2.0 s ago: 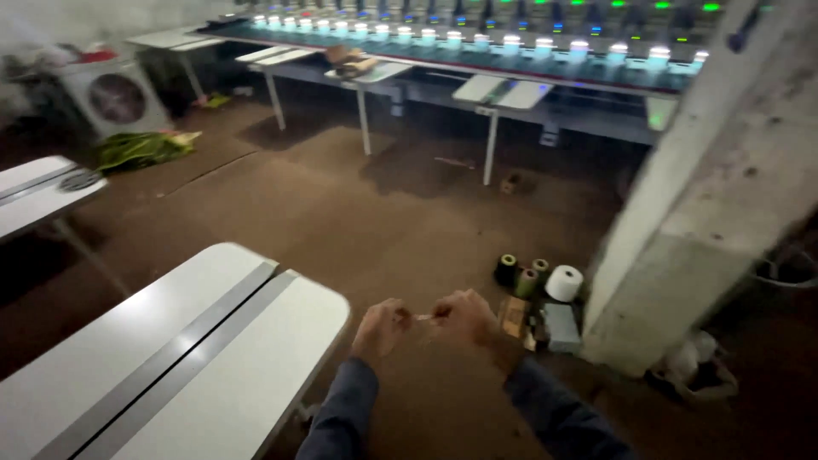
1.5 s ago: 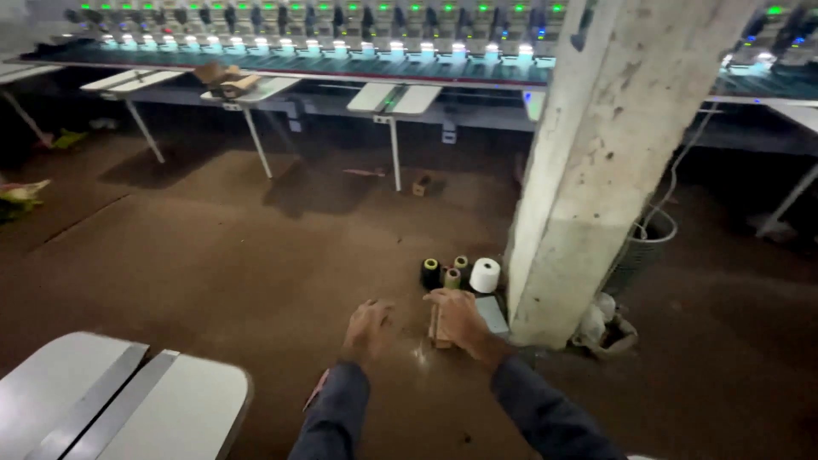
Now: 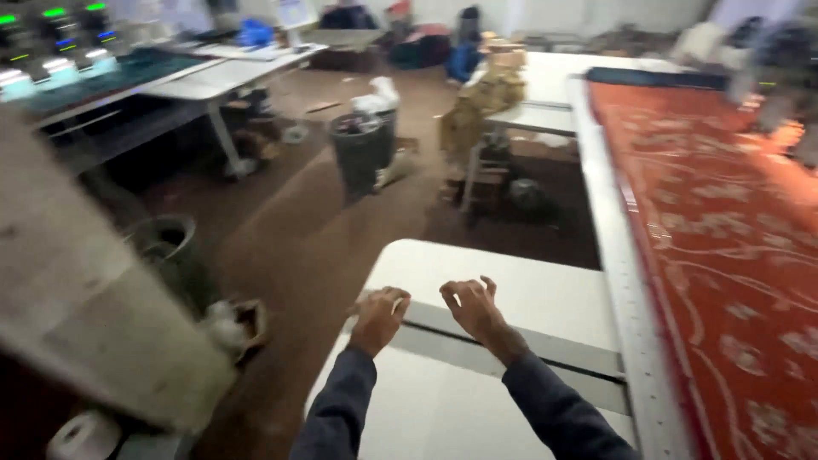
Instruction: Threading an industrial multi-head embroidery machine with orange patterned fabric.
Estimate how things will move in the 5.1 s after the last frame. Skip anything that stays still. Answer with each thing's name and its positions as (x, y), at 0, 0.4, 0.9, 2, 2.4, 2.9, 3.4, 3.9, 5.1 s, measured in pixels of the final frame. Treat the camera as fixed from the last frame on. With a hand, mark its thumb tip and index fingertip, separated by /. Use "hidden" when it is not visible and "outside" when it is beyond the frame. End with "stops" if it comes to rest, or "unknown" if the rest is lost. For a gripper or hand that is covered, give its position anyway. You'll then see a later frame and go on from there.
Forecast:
left hand: (408, 300)/(408, 297) (541, 281)/(543, 277) (722, 384)/(734, 385) outside outside outside outside outside outside
right hand: (442, 292)/(441, 292) (575, 289)/(576, 287) (804, 452)/outside outside outside outside outside outside outside

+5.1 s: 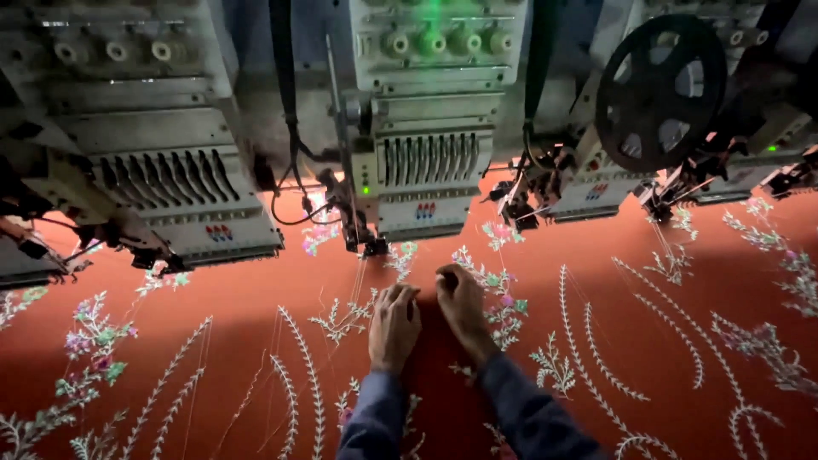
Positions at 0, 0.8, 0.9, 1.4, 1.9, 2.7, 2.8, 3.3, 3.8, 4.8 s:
left hand: (412, 303)/(419, 295) (411, 301)/(418, 293) (410, 301)/(417, 296) (400, 296)/(405, 287) (424, 298)/(424, 295) (423, 298)/(423, 295) (422, 298)/(424, 293) (409, 278)/(416, 276) (421, 298)/(422, 298) (420, 297)/(424, 291)
right hand: (440, 276)/(438, 272) (426, 245)/(431, 231) (427, 248)/(429, 238) (431, 294)/(444, 283) (432, 270)/(441, 264) (420, 251)/(430, 227) (422, 254)/(436, 229) (427, 299)/(444, 292) (431, 267)/(435, 265) (414, 245)/(422, 232)

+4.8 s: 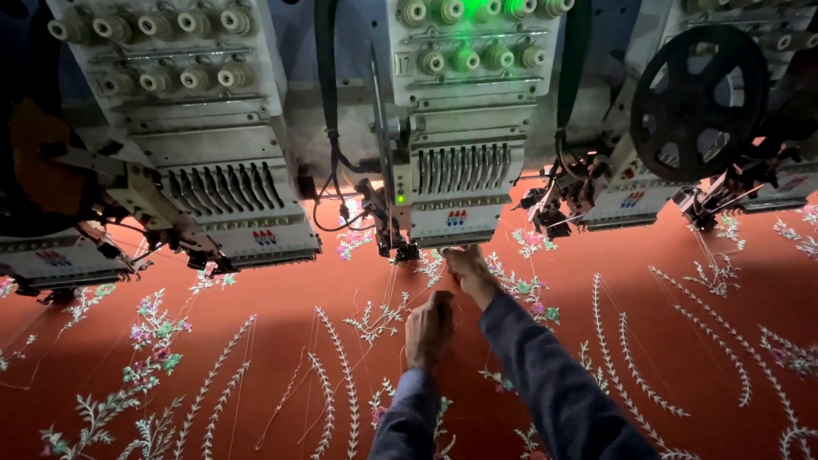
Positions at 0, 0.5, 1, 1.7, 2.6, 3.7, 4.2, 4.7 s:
bunch of loose orange thread: (444, 286) (447, 296) (451, 299) (442, 293) (442, 310) (435, 299) (439, 311) (435, 307)
left hand: (449, 304)/(452, 297) (438, 293)/(443, 288) (442, 300)/(446, 301) (444, 306)/(445, 305) (437, 285)/(445, 286) (435, 306)/(436, 303) (426, 300)/(430, 298) (427, 290)/(436, 292)
right hand: (443, 253)/(451, 240) (457, 292)/(473, 279) (457, 295)/(461, 290) (437, 260)/(436, 260) (439, 318)/(436, 325) (423, 251)/(429, 252) (439, 278)/(462, 261) (429, 319)/(439, 308)

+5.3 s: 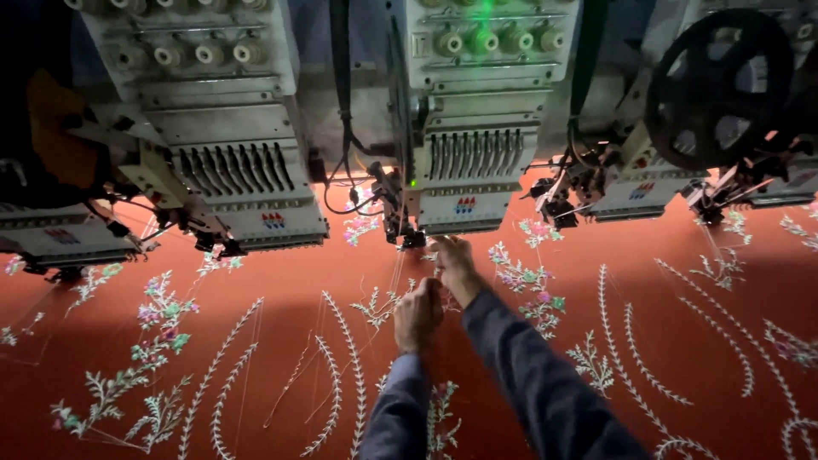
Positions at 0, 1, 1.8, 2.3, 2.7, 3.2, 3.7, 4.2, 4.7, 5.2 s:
bunch of loose orange thread: (440, 289) (445, 297) (453, 299) stops
left hand: (438, 291)/(438, 289) (431, 287)/(437, 284) (443, 302)/(440, 297) (442, 306)/(443, 301) (437, 309)/(442, 296) (440, 308)/(439, 301) (438, 310)/(439, 303) (438, 304)/(441, 300) (437, 308)/(441, 300) (436, 311)/(444, 297)
right hand: (430, 239)/(436, 247) (439, 263)/(461, 248) (468, 298)/(467, 291) (471, 247)/(471, 252) (469, 225)/(475, 230) (474, 245)/(484, 253) (474, 247)/(472, 249) (470, 233)/(470, 232) (453, 244)/(454, 244) (460, 227)/(461, 231)

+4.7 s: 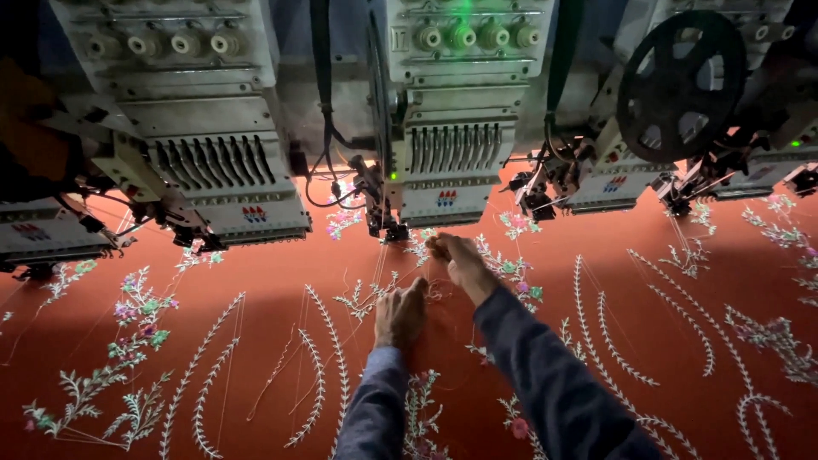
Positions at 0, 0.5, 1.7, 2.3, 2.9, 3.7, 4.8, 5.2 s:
right hand: (435, 238)/(436, 238) (441, 221)/(442, 225) (435, 245)/(432, 253) (424, 222)/(426, 224) (424, 241)/(427, 247) (426, 229)/(424, 229) (417, 224)/(413, 223) (436, 254)/(433, 246)

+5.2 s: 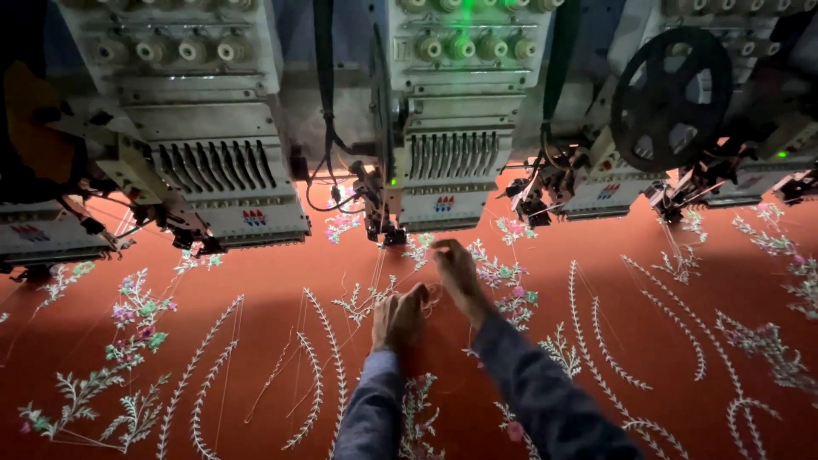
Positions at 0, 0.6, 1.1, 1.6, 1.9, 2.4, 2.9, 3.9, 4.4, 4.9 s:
bunch of loose orange thread: (431, 295) (433, 323) (451, 395) (441, 349) (447, 394) hidden hidden outside outside hidden
left hand: (418, 304)/(425, 299) (429, 346)/(439, 347) (429, 382)/(442, 376) (413, 427)/(420, 412) (380, 434)/(388, 403) (372, 456)/(370, 419) outside/(371, 422) outside outside unknown
right hand: (433, 254)/(430, 247) (454, 355)/(425, 313) (469, 386)/(466, 410) (458, 334)/(451, 321) (437, 452)/(437, 381) outside/(395, 393) (419, 419)/(400, 386) outside outside outside

